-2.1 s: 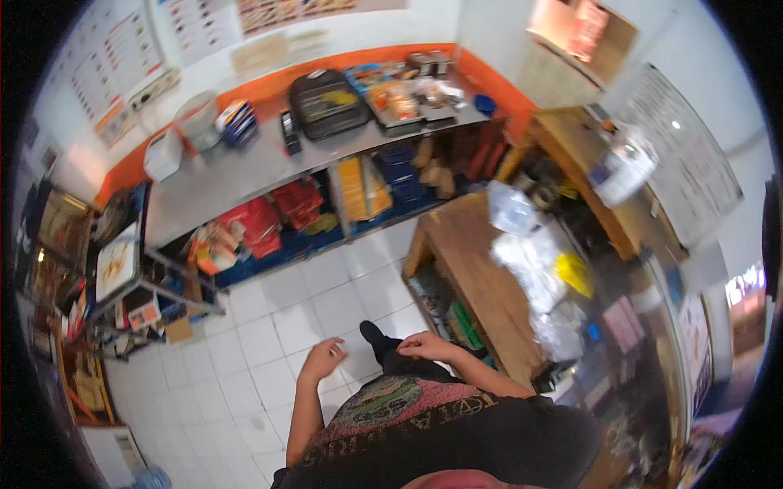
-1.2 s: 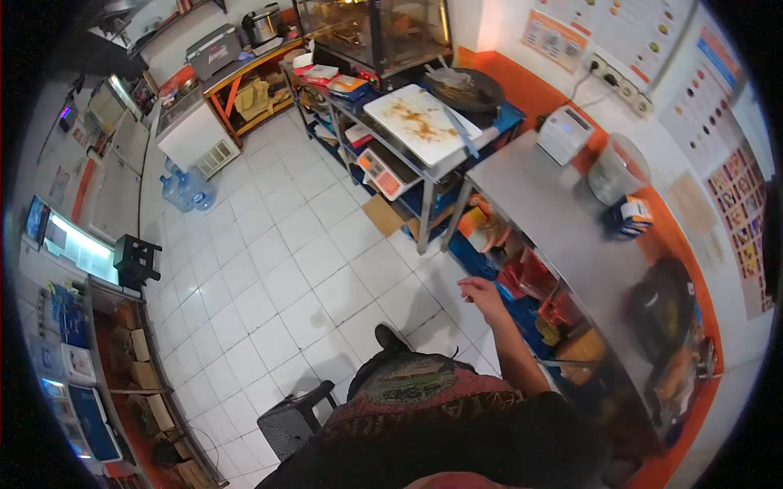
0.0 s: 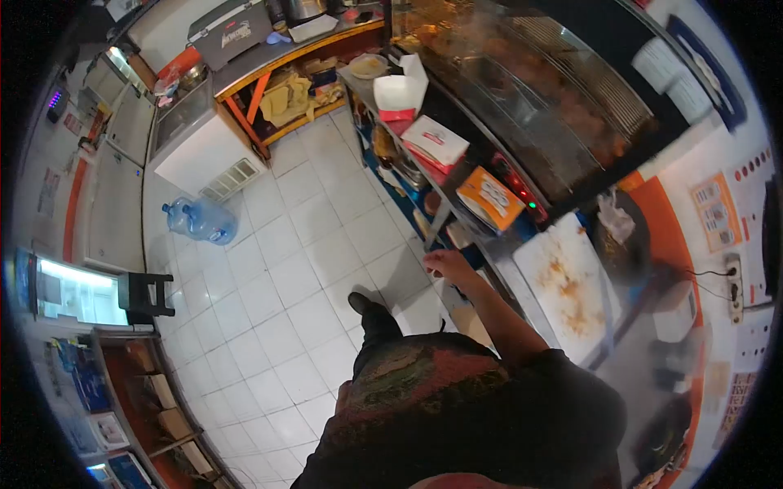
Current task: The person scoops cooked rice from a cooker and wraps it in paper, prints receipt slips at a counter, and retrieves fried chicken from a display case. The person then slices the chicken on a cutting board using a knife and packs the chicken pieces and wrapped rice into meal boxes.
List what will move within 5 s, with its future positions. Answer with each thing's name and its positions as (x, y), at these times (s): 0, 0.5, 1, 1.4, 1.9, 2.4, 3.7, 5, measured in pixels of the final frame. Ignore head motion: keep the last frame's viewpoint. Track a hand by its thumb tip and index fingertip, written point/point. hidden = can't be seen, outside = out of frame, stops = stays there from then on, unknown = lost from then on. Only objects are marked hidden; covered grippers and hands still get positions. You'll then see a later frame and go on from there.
left hand: (355, 382)/(356, 382) (277, 258)/(279, 255) (269, 183)/(273, 183) (267, 90)/(270, 91) (277, 16)/(277, 14) outside outside outside
right hand: (426, 260)/(425, 263) (319, 155)/(313, 159) (294, 11)/(290, 17) (279, 7)/(279, 8) (322, 12)/(325, 15) (359, 16)/(368, 9) (324, 11)/(324, 12) (347, 1)/outside

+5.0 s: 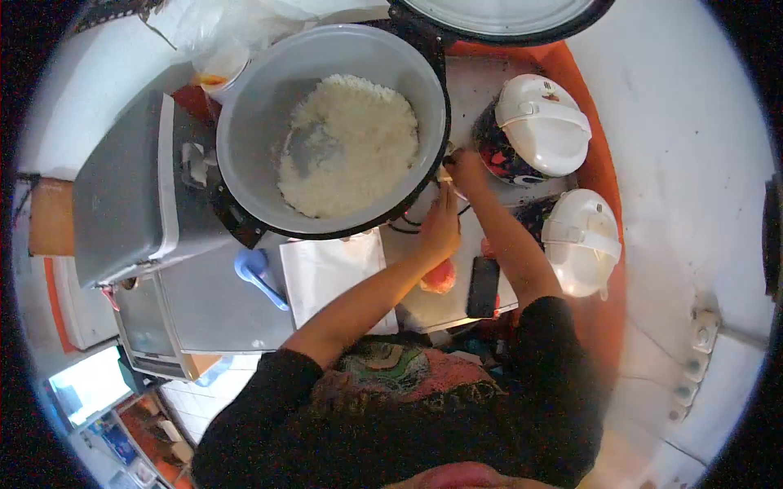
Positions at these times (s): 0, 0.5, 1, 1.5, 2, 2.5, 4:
blue rice scoop: (257, 273) (257, 273) (257, 273) (215, 294) (265, 100) (310, 176) (337, 298)
black power plug with cord: (450, 161) (450, 159) (463, 176) (441, 192) hidden hidden hidden
left hand: (456, 215)/(449, 184) (448, 183)/(447, 170) (409, 261)/(407, 244) (247, 296)/(247, 293) (219, 245)/(193, 221) (223, 196)/(211, 181) (310, 320)/(298, 274)
right hand: (449, 167)/(455, 161) (447, 167)/(452, 157) (462, 183)/(469, 171) (307, 324)/(297, 305) (276, 120)/(272, 77) (320, 170)/(325, 167) (354, 326)/(334, 304)

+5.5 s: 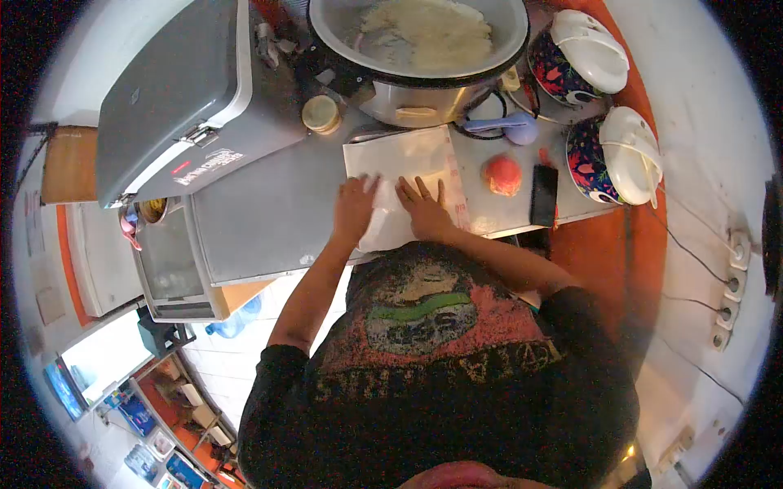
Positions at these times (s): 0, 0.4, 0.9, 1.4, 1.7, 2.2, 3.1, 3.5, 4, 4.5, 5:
white rice wrapping paper: (394, 196) (396, 204) (400, 204) (405, 196) (404, 192) (403, 203) (383, 199) (273, 276) (211, 239) (171, 282) hidden
left hand: (370, 196)/(376, 186) (370, 207)/(363, 196) (403, 208)/(394, 189) (379, 185)/(375, 181) (377, 186)/(377, 184) (375, 209)/(376, 202) (378, 217)/(379, 204) (309, 271)/(297, 254) (285, 400)/(277, 400) (289, 421)/(286, 421) (327, 446)/(331, 445)
right hand: (416, 217)/(399, 190) (426, 226)/(410, 200) (417, 208)/(413, 193) (427, 186)/(427, 182) (425, 188)/(425, 183) (434, 201)/(425, 185) (381, 207)/(400, 182) (299, 272)/(281, 241) (221, 218)/(229, 195) (181, 315)/(177, 294) (190, 352)/(183, 336)

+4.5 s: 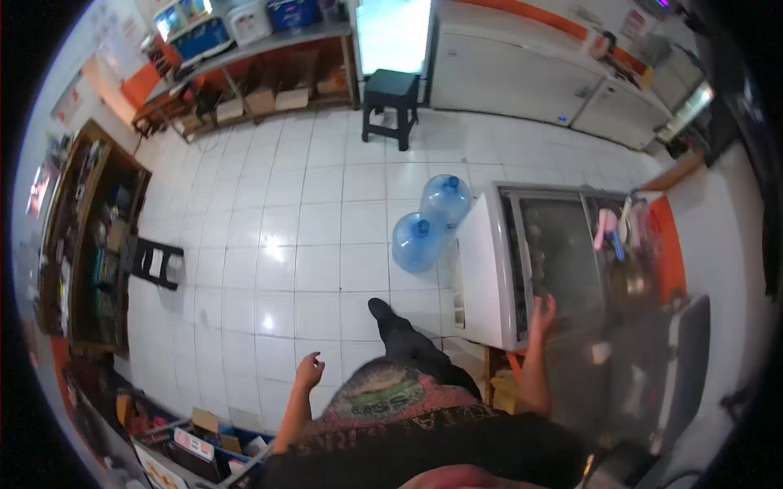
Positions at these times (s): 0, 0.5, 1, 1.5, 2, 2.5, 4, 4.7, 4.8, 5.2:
left hand: (324, 364)/(317, 351) (253, 370)/(251, 369) (171, 299)/(172, 299) (155, 335)/(159, 340) (130, 339)/(133, 341) (89, 321)/(91, 323) (72, 295)/(70, 300) unknown
right hand: (537, 300)/(555, 298) (429, 214)/(450, 208) (296, 193)/(308, 193) (191, 201)/(194, 202) (97, 284)/(99, 283) (77, 258)/(76, 252) (63, 261)/(62, 259) stops

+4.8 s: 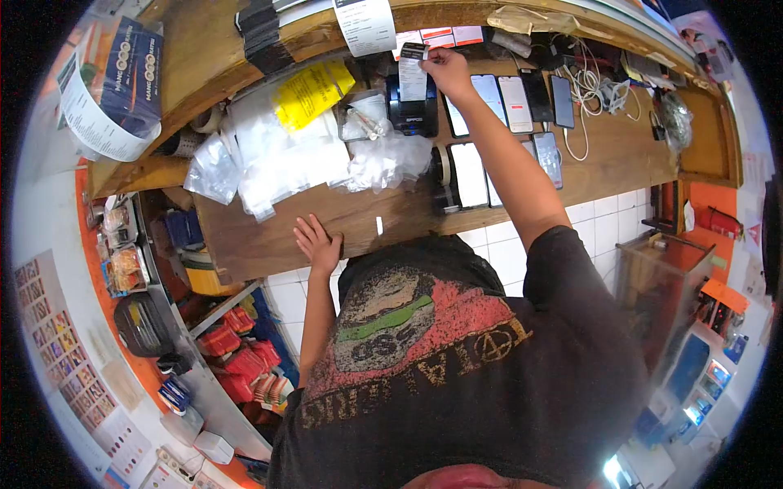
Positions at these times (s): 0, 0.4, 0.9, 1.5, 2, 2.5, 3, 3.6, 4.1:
white receipt slip: (412, 71) (412, 70) (411, 77) (412, 103) (424, 88) (412, 24) (437, 6) stops
white receipt slip: hidden hidden hidden hidden hidden (396, 106) (396, 106) (412, 101) (414, 95)
right hand: (419, 64)/(424, 61) (421, 61)/(426, 57) (425, 66)/(436, 62) (420, 121)/(430, 121) (436, 53)/(438, 35) outside (469, 66)/(473, 61) (419, 110)/(426, 97) (421, 109)/(428, 100)

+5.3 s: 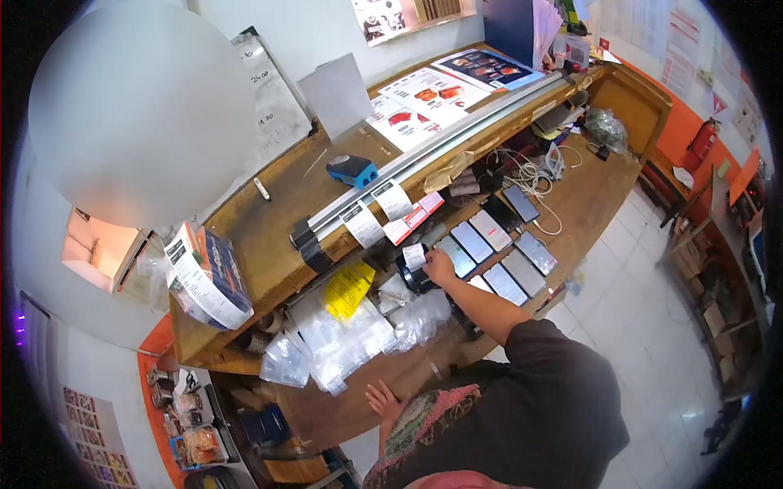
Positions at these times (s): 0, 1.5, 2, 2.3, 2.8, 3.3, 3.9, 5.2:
white receipt slip: (415, 257) outside hidden hidden hidden hidden hidden hidden
right hand: (425, 266)/(427, 260) outside outside unknown

